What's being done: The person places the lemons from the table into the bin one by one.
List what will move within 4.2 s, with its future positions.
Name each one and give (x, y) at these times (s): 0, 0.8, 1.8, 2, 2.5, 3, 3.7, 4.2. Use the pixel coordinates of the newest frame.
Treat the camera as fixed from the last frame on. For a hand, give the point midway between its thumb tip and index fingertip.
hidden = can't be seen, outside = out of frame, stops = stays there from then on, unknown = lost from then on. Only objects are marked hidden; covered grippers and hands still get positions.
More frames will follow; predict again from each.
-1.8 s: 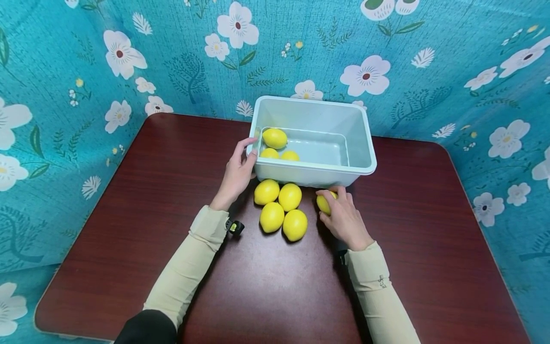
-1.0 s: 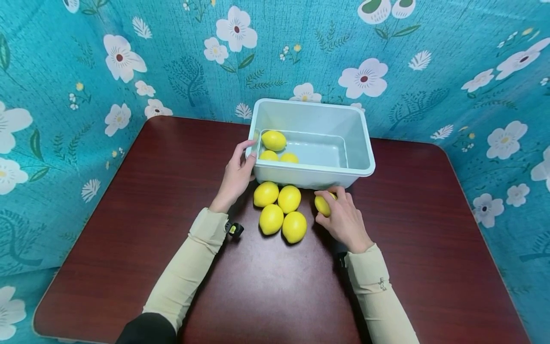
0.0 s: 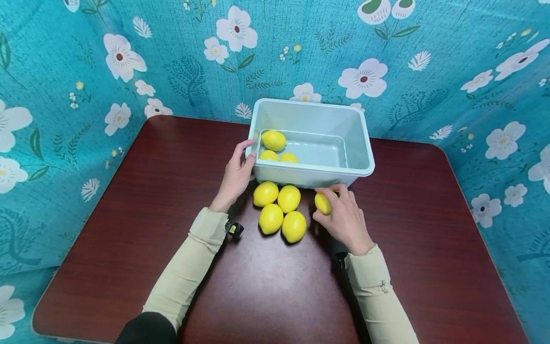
yellow lemon: (325, 203) (326, 201) (331, 199) (333, 198) (336, 196) (336, 194) (337, 190) (340, 186)
right hand: (322, 202) (323, 201) (327, 198) (328, 196) (333, 194) (334, 191) (338, 189) (340, 185)

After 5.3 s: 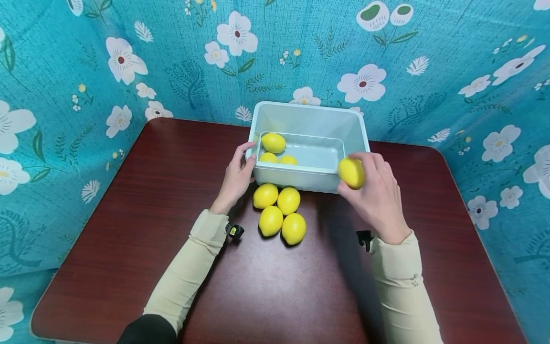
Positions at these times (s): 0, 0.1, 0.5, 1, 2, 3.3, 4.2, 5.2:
yellow lemon: (352, 173) (353, 173) (358, 167) (367, 155) (363, 152) (356, 157) (351, 157) (313, 161)
right hand: (352, 170) (353, 170) (358, 163) (368, 151) (368, 145) (361, 151) (358, 152) (357, 154)

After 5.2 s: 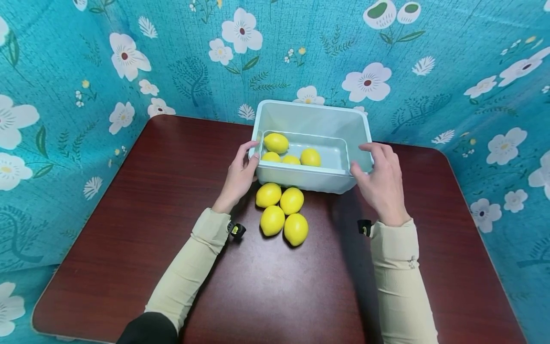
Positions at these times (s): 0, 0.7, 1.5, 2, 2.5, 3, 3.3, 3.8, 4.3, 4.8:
right hand: (362, 154) (351, 164) (336, 181) (321, 201) (301, 219) (293, 224) stops

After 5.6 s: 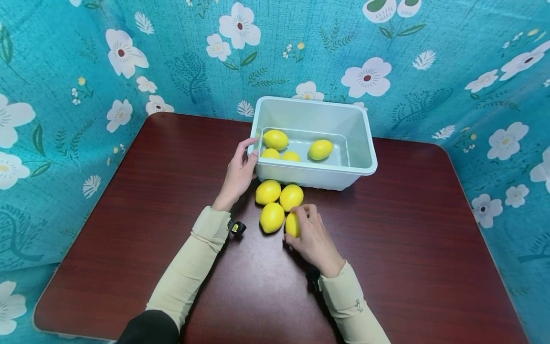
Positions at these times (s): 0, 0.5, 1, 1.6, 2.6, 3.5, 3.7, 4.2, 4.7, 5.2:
yellow lemon: (295, 225) (296, 225) (296, 225) (297, 223) (299, 220) (303, 214) (304, 213) (308, 210) (314, 205) (320, 202)
right hand: (293, 224) (294, 224) (295, 224) (295, 223) (297, 219) (300, 211) (302, 210) (305, 206) (310, 201) (317, 197)

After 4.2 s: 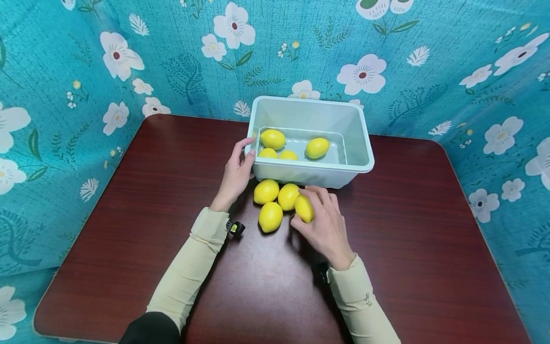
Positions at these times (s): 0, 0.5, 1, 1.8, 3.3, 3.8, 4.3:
yellow lemon: (305, 208) (311, 203) (317, 200) (330, 184) (368, 155) (370, 150) (374, 147)
right hand: (302, 205) (308, 199) (314, 195) (328, 180) (366, 151) (369, 147) (371, 144)

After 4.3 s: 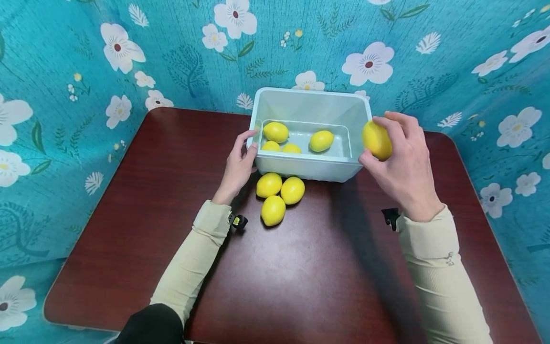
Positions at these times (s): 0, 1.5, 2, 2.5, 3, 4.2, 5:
yellow lemon: (378, 140) (373, 139) (368, 142) (367, 143) (364, 144) (316, 139) (316, 139)
right hand: (376, 137) (370, 137) (368, 139) (367, 141) (364, 141) (364, 143) (357, 148)

